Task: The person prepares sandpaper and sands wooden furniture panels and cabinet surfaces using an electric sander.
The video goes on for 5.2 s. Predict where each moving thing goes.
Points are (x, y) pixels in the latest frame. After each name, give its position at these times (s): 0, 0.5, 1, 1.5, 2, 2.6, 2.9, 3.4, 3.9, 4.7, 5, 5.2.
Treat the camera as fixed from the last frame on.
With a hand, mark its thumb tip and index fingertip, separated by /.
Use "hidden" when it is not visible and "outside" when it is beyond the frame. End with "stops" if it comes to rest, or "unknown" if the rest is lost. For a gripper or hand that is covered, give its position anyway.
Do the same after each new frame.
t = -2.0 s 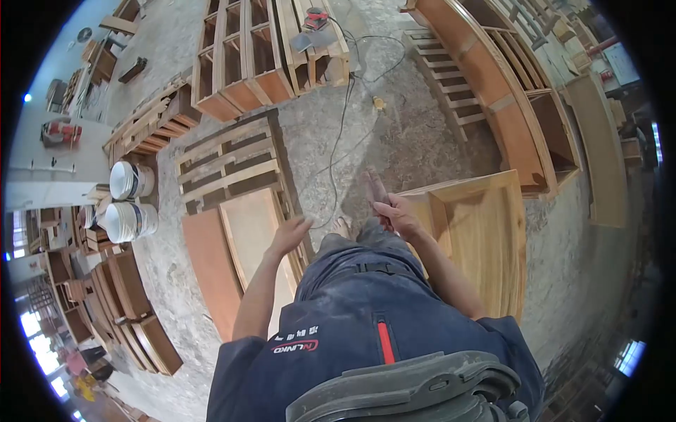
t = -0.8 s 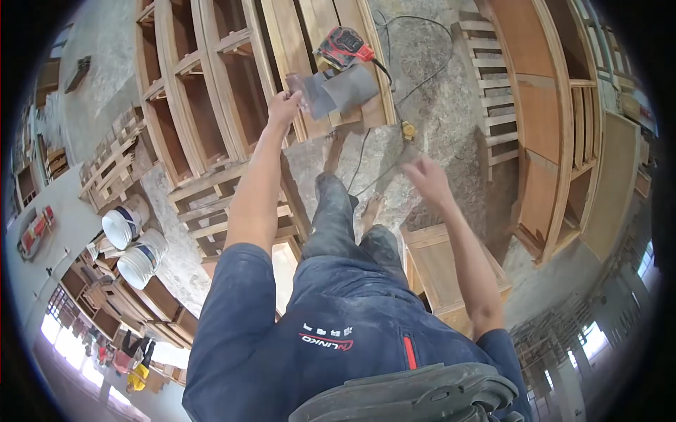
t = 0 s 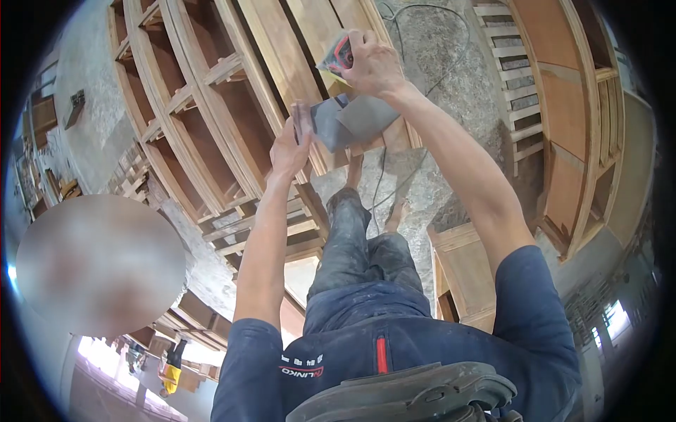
red and black electric sander: (340, 56) (469, 121) (494, 274) (464, 319) (457, 334) (469, 335) (477, 328) (513, 315) (515, 315) (473, 332) (488, 327) (477, 330)
small folded brownish sandpaper piece: (302, 120) (322, 133) hidden hidden hidden hidden hidden hidden hidden hidden hidden hidden
left hand: (310, 130)/(298, 120) (326, 149)/(319, 150) (489, 321)/(486, 310) (445, 357)/(448, 352) (443, 368)/(446, 358) (471, 364)/(469, 357) (492, 340)/(496, 334) (524, 334)/(529, 326) (530, 331)/(533, 321) (497, 333)/(502, 326) (499, 318)/(496, 307) (498, 316)/(495, 307)
right hand: (338, 65)/(350, 38) (492, 160)/(527, 153) (503, 315)/(515, 308) (468, 350)/(472, 347) (468, 356)/(468, 356) (485, 349)/(482, 351) (489, 339)/(492, 342) (523, 326)/(525, 328) (525, 324)/(527, 324) (486, 339)/(489, 343) (494, 336)/(497, 343) (484, 338)/(489, 346)

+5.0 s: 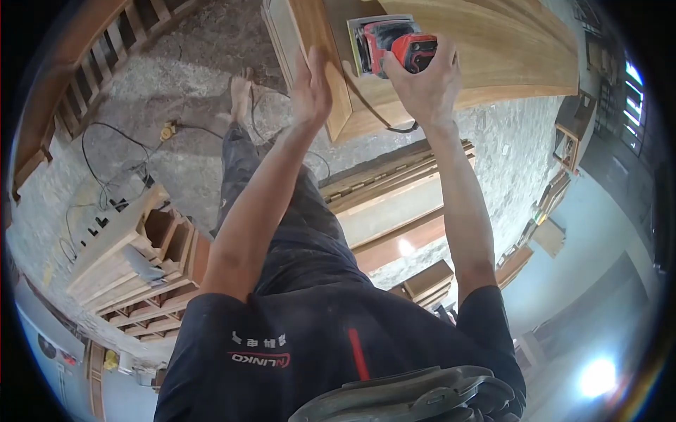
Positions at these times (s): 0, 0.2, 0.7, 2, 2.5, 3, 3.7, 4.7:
red and black electric sander: (392, 47) (388, 86) (389, 57) (367, 73) outside outside (359, 120) outside
left hand: (313, 50)/(309, 47) (309, 54)/(313, 46) (305, 58)/(307, 47) (295, 69)/(289, 46) outside outside (355, 144)/(382, 132) outside
right hand: (386, 55)/(427, 39) (378, 94)/(420, 74) (379, 60)/(422, 50) (362, 74)/(401, 56) outside outside (341, 142)/(372, 148) outside

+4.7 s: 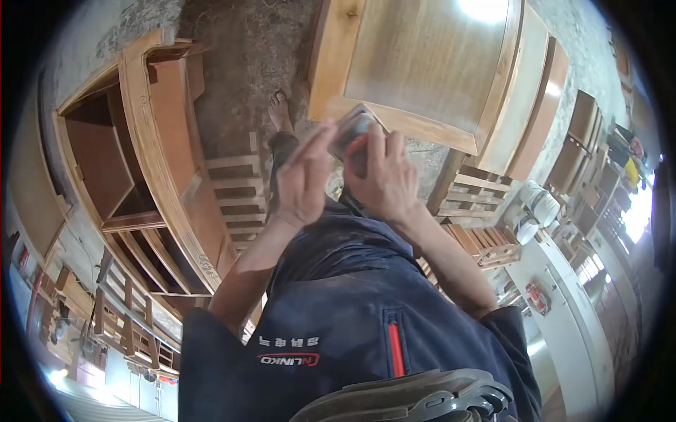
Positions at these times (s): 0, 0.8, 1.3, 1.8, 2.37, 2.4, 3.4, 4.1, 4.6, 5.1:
red and black electric sander: (357, 139) (317, 124) outside (332, 110) outside outside outside outside (380, 105) outside
left hand: (321, 150)/(327, 123) (321, 166)/(321, 112) outside (330, 144)/(346, 92) outside outside outside (332, 3)/(327, 24) (290, 117)/(287, 122) (302, 188)/(297, 182)
right hand: (353, 161)/(375, 127) (311, 154)/(349, 110) outside (319, 131)/(363, 110) outside outside outside/(430, 6) outside/(431, 4) (370, 109)/(418, 109) outside

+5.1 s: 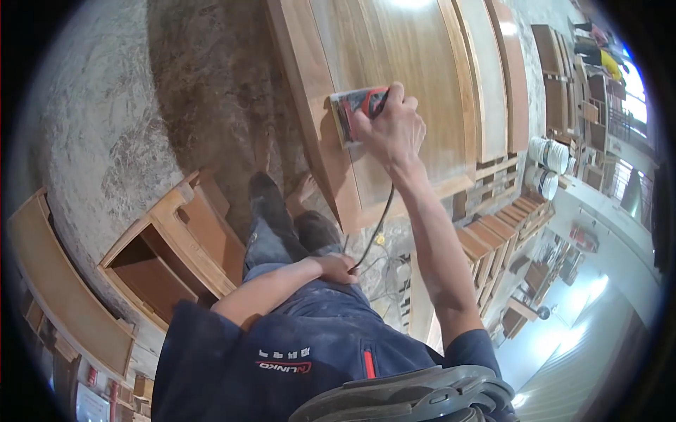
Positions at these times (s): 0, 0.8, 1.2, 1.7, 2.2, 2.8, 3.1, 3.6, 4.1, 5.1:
red and black electric sander: (360, 112) (327, 62) (499, 148) (362, 61) outside outside outside outside outside outside
left hand: (357, 279)/(351, 273) (396, 293)/(395, 289) (480, 302)/(482, 300) (327, 59)/(331, 44) outside outside outside outside outside outside
right hand: (361, 114)/(392, 95) (330, 70)/(357, 49) (494, 166)/(529, 130) (356, 74)/(390, 47) outside (315, 8)/outside outside outside outside outside

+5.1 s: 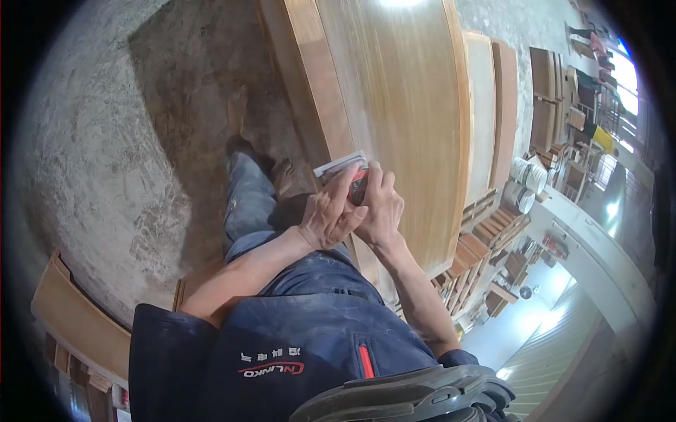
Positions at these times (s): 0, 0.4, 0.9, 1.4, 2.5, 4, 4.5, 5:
red and black electric sander: (350, 179) outside outside (327, 55) outside outside hidden outside
left hand: (364, 210)/(353, 162) outside outside (336, 69)/(332, 33) outside outside unknown
right hand: (343, 193)/(373, 169) outside outside (318, 75)/(360, 49) outside outside outside outside

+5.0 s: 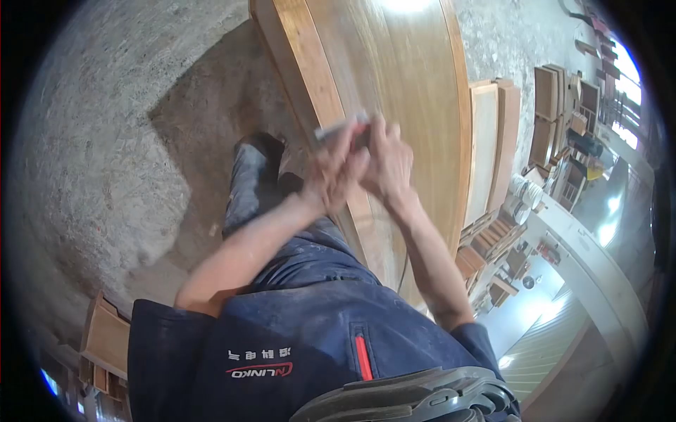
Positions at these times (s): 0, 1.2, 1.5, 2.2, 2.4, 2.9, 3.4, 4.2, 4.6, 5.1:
red and black electric sander: (351, 133) (307, 29) outside outside outside outside outside outside outside outside
left hand: (365, 156)/(358, 121) (315, 37)/(312, 9) outside outside outside outside outside (311, 32)/(317, 37) outside outside
right hand: (349, 145)/(372, 126) (303, 53)/(339, 27) outside outside outside outside outside outside outside outside

